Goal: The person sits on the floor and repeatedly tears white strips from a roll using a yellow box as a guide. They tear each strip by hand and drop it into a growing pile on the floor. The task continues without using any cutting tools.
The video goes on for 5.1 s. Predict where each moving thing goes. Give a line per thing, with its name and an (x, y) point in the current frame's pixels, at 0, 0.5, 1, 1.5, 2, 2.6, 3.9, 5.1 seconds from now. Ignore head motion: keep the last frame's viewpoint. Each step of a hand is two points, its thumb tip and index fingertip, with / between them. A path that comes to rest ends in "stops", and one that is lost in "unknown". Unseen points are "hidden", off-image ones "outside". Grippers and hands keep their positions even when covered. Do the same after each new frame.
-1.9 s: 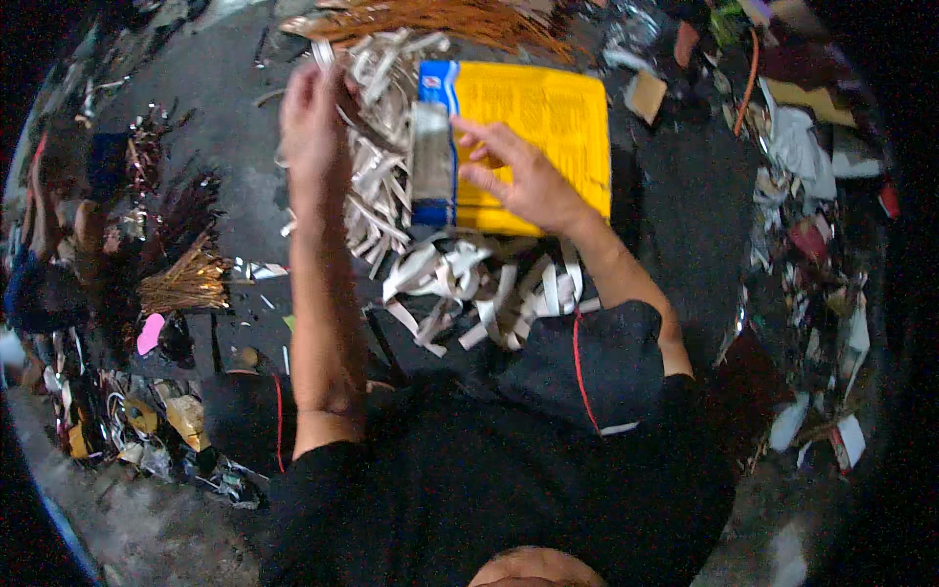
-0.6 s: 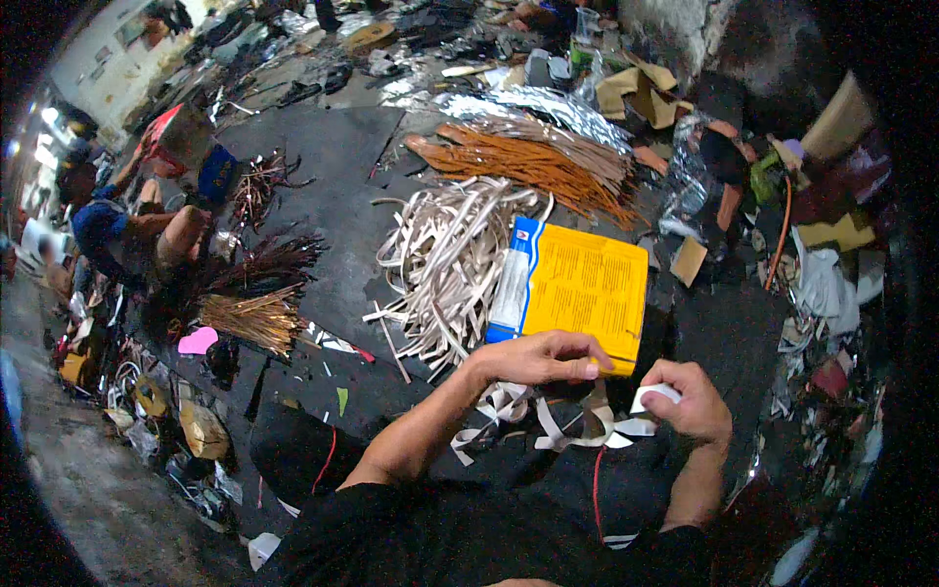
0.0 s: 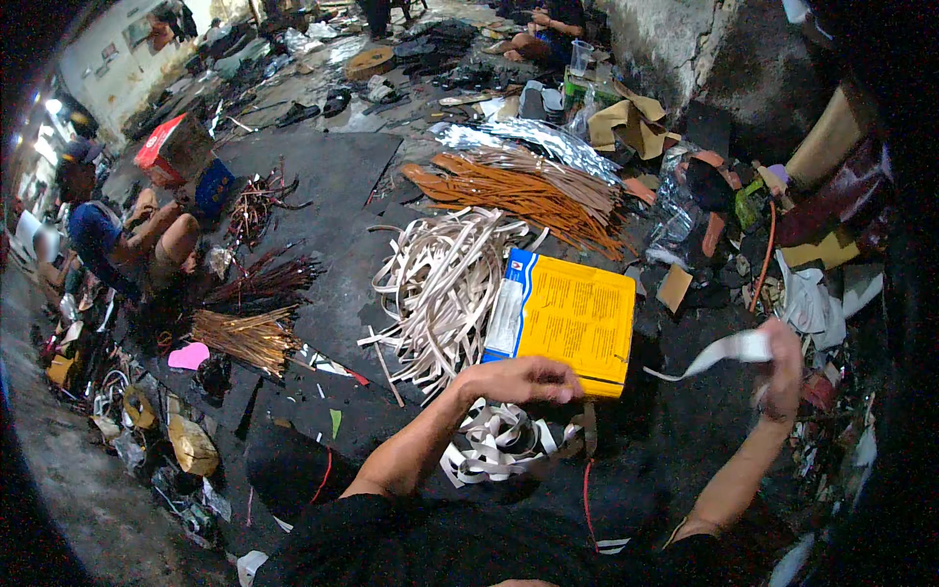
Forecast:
white strip: (719, 351) (606, 348) (555, 334) (580, 344) (574, 343) (574, 343) (536, 333) (483, 315)
left hand: (570, 398)/(575, 395) (524, 358)/(521, 359) (485, 306)/(482, 310) (488, 311)/(485, 314) (485, 310)/(485, 319) (486, 309)/(487, 319) (467, 314)/(469, 325) (454, 304)/(466, 316)
right hand: (776, 331)/(765, 328) (691, 337)/(694, 344) (567, 319)/(569, 308) (509, 319)/(506, 309) (497, 323)/(501, 316) stops

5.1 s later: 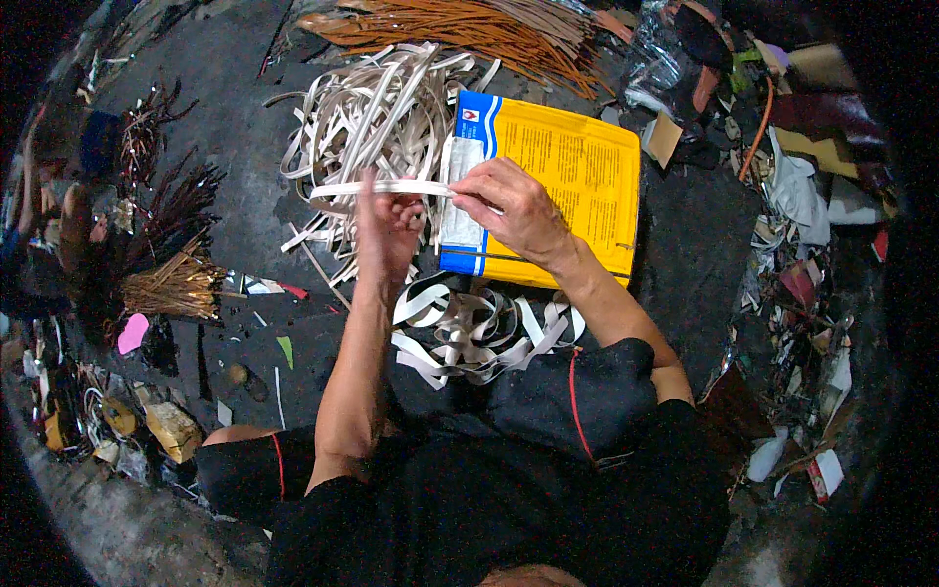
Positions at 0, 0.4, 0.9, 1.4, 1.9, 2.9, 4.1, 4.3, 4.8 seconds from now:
white strip: (433, 188) (410, 193) (389, 191) (372, 192) (354, 171) hidden hidden hidden hidden
white strip: hidden hidden hidden hidden hidden (614, 253) (580, 230) (580, 228) (569, 220)
left hand: (390, 178)/(409, 190) (413, 187)/(419, 203) (399, 184)/(404, 202) (381, 189)/(385, 201) (316, 113)/(333, 110) (592, 232)/(587, 231) (442, 193)/(438, 194) (439, 189)/(437, 191) (433, 184)/(437, 189)
right hand: (464, 203)/(464, 192) (467, 205)/(467, 195) (471, 200)/(468, 192) (469, 201)/(468, 190) (531, 212)/(521, 194) (621, 293)/(613, 290) (473, 195)/(467, 184) (475, 198)/(467, 187) (463, 204)/(464, 189)

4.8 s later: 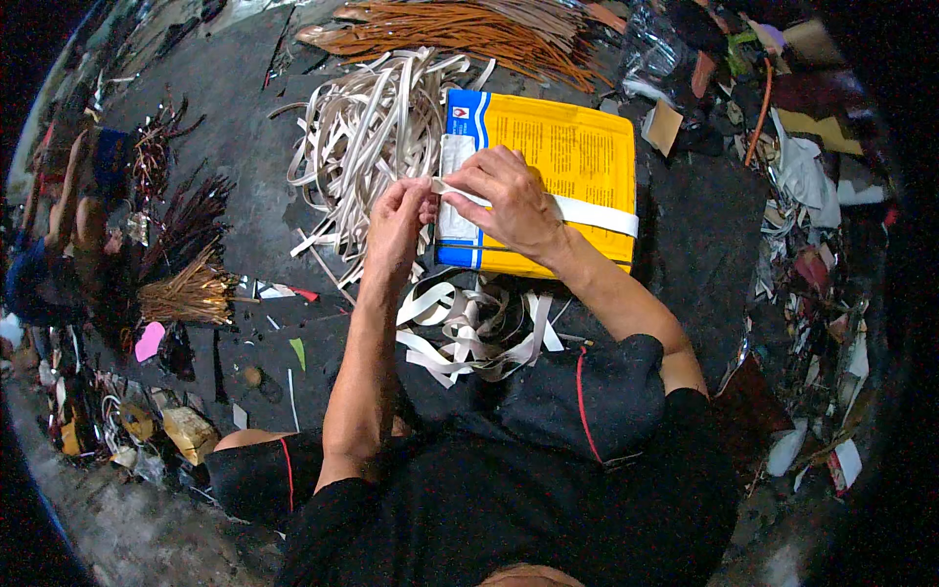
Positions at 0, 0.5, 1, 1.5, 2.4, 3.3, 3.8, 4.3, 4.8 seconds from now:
white strip: (565, 210) (562, 208) (556, 212) (524, 202) (474, 198) (418, 187) (384, 187) (371, 188) (360, 186)
left hand: (429, 182)/(434, 186) (429, 182)/(434, 191) (404, 187)/(410, 192) (429, 180)/(436, 196) (427, 181)/(435, 193) (422, 185)/(428, 197) (402, 187)/(405, 199) (384, 186)/(387, 198) (353, 180)/(362, 185)
right hand: (458, 199)/(458, 185) (459, 197)/(457, 184) (462, 197)/(459, 183) (459, 196)/(457, 184) (458, 198)/(457, 186) (463, 198)/(462, 186) (465, 199)/(464, 189) (464, 197)/(461, 186) (479, 210)/(461, 190)

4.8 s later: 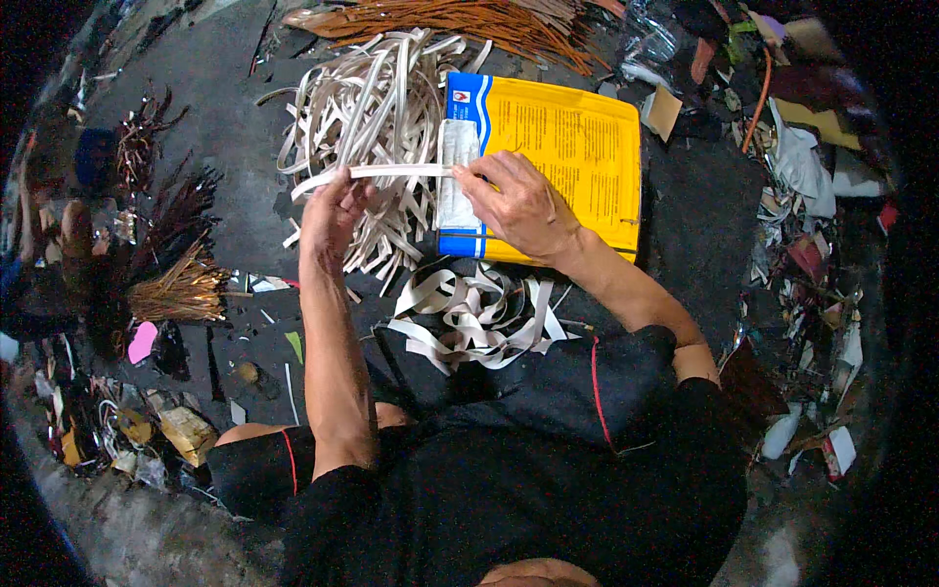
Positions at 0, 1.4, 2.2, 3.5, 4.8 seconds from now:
white strip: hidden (606, 271) (570, 195) (563, 188) (536, 182)
left hand: (343, 167)/(353, 172) (592, 237)/(587, 239) (439, 165)/(437, 168) (429, 161)/(432, 168) (392, 165)/(412, 164)
right hand: (479, 195)/(460, 175) (613, 287)/(598, 280) (683, 220)/(687, 208) (459, 179)/(461, 166) (458, 176)/(455, 162)

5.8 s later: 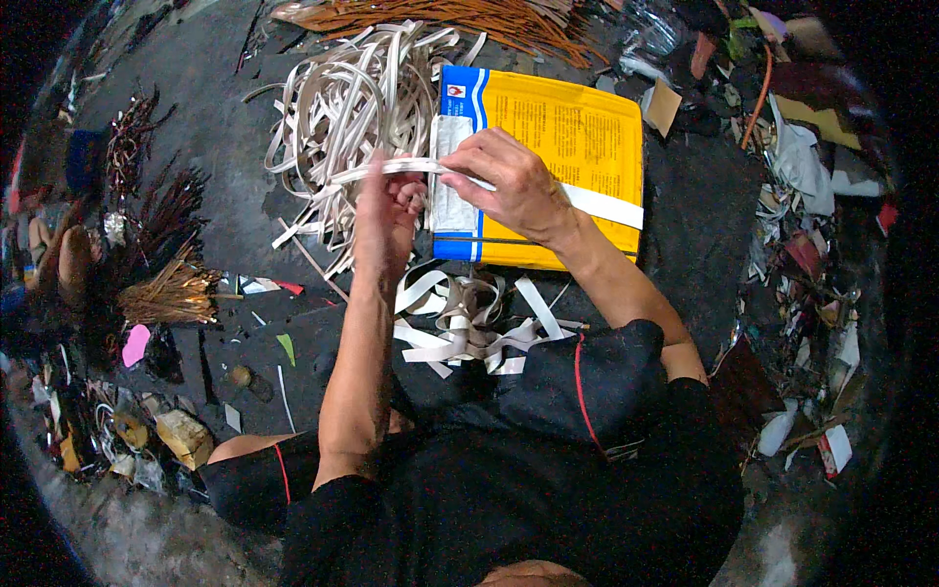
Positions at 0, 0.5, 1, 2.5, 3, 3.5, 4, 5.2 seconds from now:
white strip: (472, 176) (440, 169) (418, 167) (365, 173) (348, 178) (318, 125) hidden hidden
white strip: (537, 307) (537, 307) (537, 307) (537, 307) (537, 307) (537, 307) (537, 319) (582, 199)
left hand: (379, 159)/(407, 163) (399, 166)/(405, 178) (417, 159)/(429, 174) (372, 168)/(377, 181) (353, 175)/(357, 188) (286, 69)/(297, 50) (431, 134)/(439, 120) (440, 164)/(435, 154)
right hand: (454, 181)/(455, 168) (459, 181)/(455, 166) (457, 180)/(454, 167) (463, 181)/(464, 173) (465, 191)/(465, 180) (557, 219)/(549, 189) (536, 300)/(540, 285) (694, 215)/(699, 205)

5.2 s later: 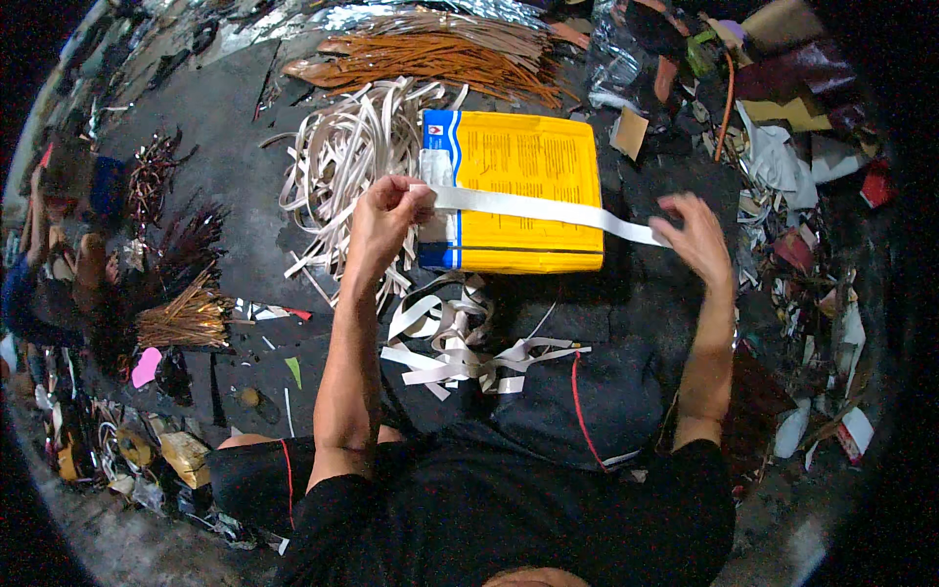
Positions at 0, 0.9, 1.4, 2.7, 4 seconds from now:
white strip: (543, 208) (526, 205) (518, 209) (525, 205) (456, 204)
left hand: (425, 191)/(422, 184) (422, 194)/(421, 199) (434, 193)/(430, 195) (375, 192)/(396, 198) (396, 193)/(402, 210)
right hand: (653, 214)/(658, 206) (462, 205)/(437, 191) (451, 197)/(445, 186) (439, 207)/(437, 195) (442, 206)/(441, 196)

